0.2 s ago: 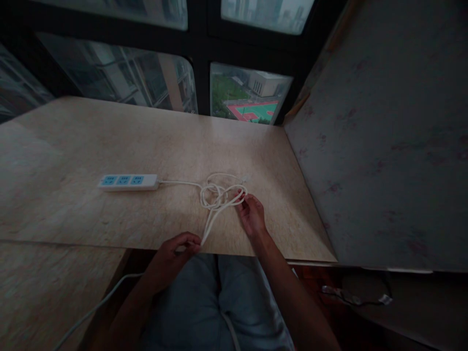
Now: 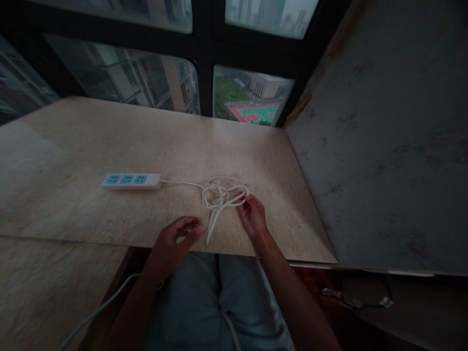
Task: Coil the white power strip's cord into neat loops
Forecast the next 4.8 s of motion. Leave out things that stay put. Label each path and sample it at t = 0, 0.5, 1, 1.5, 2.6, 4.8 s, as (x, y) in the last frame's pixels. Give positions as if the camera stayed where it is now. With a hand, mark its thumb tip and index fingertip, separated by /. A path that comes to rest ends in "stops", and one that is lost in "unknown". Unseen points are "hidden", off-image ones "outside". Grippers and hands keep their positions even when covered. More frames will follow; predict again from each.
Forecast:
white power strip with cord: (132, 180) (133, 180) (135, 180) (133, 181) (135, 181) (114, 193)
left hand: (203, 228)/(202, 224) (241, 195)/(239, 198) (215, 228)/(221, 228) (234, 222)/(233, 226) (237, 199)/(233, 199) (278, 192)/(278, 194)
right hand: (247, 196)/(247, 198) (246, 196)/(246, 197) (248, 195)/(248, 195) (248, 195)/(248, 194) (242, 197)/(238, 197) (299, 220)/(288, 212)

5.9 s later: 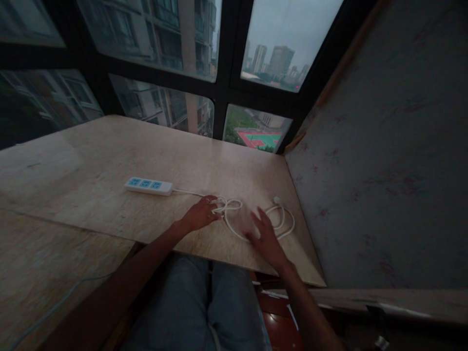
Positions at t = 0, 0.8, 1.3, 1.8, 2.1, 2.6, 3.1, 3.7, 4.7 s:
white power strip with cord: (148, 185) (142, 185) (142, 185) (144, 187) (144, 188) (146, 190) (146, 189) (146, 188) (161, 193)
left hand: (220, 218)/(221, 211) (197, 221)/(198, 212) (192, 205)/(190, 203) (202, 208)/(202, 204) (196, 209)/(191, 197) (197, 205)/(198, 204) (208, 204)/(207, 201) (211, 203)/(211, 200) (197, 198)/(195, 197)
right hand: (247, 231)/(253, 213) (277, 206)/(273, 206) (255, 215)/(246, 196) (215, 213)/(209, 199) (217, 199)/(212, 191) (222, 191)/(222, 196) (225, 202)/(223, 199) (225, 210)/(222, 201) (242, 200)/(239, 200)

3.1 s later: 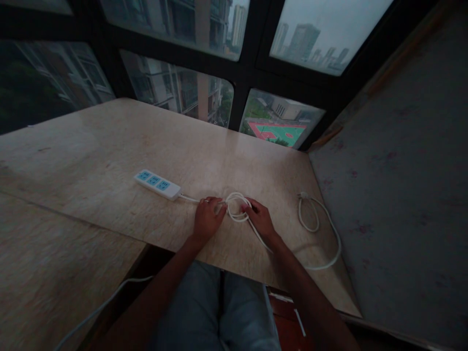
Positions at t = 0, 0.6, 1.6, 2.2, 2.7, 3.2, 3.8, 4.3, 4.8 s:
white power strip with cord: (158, 183) (157, 183) (174, 189) (176, 190) (185, 195) (185, 194) (184, 192) (184, 191) (188, 194)
left hand: (225, 205)/(223, 200) (228, 204)/(229, 201) (214, 198)/(210, 195) (240, 205)/(236, 215) (215, 214)/(216, 218) (214, 211)/(215, 212) (219, 211)/(220, 208) (218, 214)/(219, 209) (223, 216)/(225, 211)
right hand: (245, 205)/(241, 199) (245, 215)/(242, 204) (266, 206)/(262, 204) (253, 224)/(244, 221) (268, 216)/(257, 211) (256, 209)/(254, 200) (228, 210)/(228, 210) (230, 213)/(227, 205) (228, 211)/(230, 210)

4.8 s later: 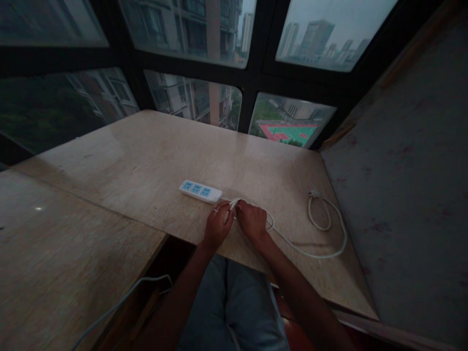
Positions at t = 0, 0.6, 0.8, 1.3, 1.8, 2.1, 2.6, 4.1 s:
white power strip with cord: (201, 191) (210, 191) (212, 191) (219, 190) (216, 191) (220, 189) (221, 194) (236, 200)
left hand: (232, 211)/(234, 207) (226, 210)/(227, 206) (226, 210)/(227, 207) (230, 210)/(224, 204) (229, 206)/(228, 203) (227, 202)/(227, 199) (230, 197)/(229, 200) (228, 208)/(223, 193)
right hand: (238, 207)/(239, 207) (240, 214)/(248, 217) (244, 210)/(250, 215) (253, 201)/(256, 208) (244, 214)/(248, 219) (244, 222)/(247, 224) (243, 228)/(246, 229) (278, 201)/(279, 213)

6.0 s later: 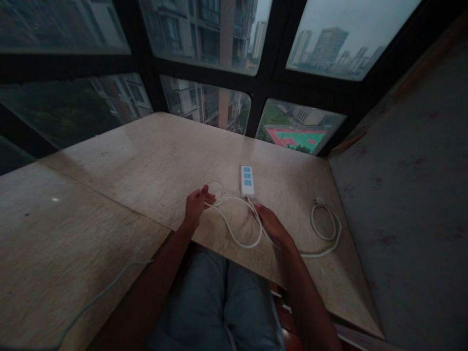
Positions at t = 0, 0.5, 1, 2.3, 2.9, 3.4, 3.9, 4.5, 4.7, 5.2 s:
left hand: (208, 184)/(210, 197) (198, 189)/(200, 194) (204, 201)/(198, 192) (201, 207)/(207, 205) (197, 200)/(199, 199) (200, 196)/(199, 196) (201, 194)/(200, 196) (202, 199)/(202, 193) (235, 215)/(240, 212) (276, 216)/(277, 210)
right hand: (256, 207)/(252, 214) (257, 210)/(251, 201) (261, 208)/(257, 200) (318, 248)/(319, 234) (320, 245)/(319, 244) (327, 242)/(334, 238) unknown

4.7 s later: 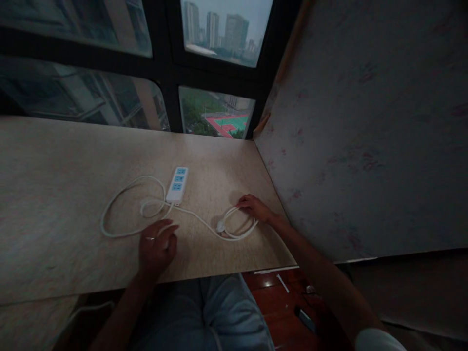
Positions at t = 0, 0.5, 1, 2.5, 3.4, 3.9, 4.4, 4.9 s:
left hand: (172, 232)/(176, 226) (219, 211)/(220, 204) (229, 198)/(225, 201) (197, 219)/(211, 217) (206, 204)/(203, 218) (191, 204)/(194, 212) (183, 205)/(196, 216) (196, 203)/(201, 212)
right hand: (241, 208)/(234, 209) (235, 201)/(236, 191) (238, 214)/(240, 212) (234, 198)/(228, 201) (219, 187)/(212, 205) (222, 193)/(219, 208) (221, 196)/(218, 193) (227, 188)/(213, 194)

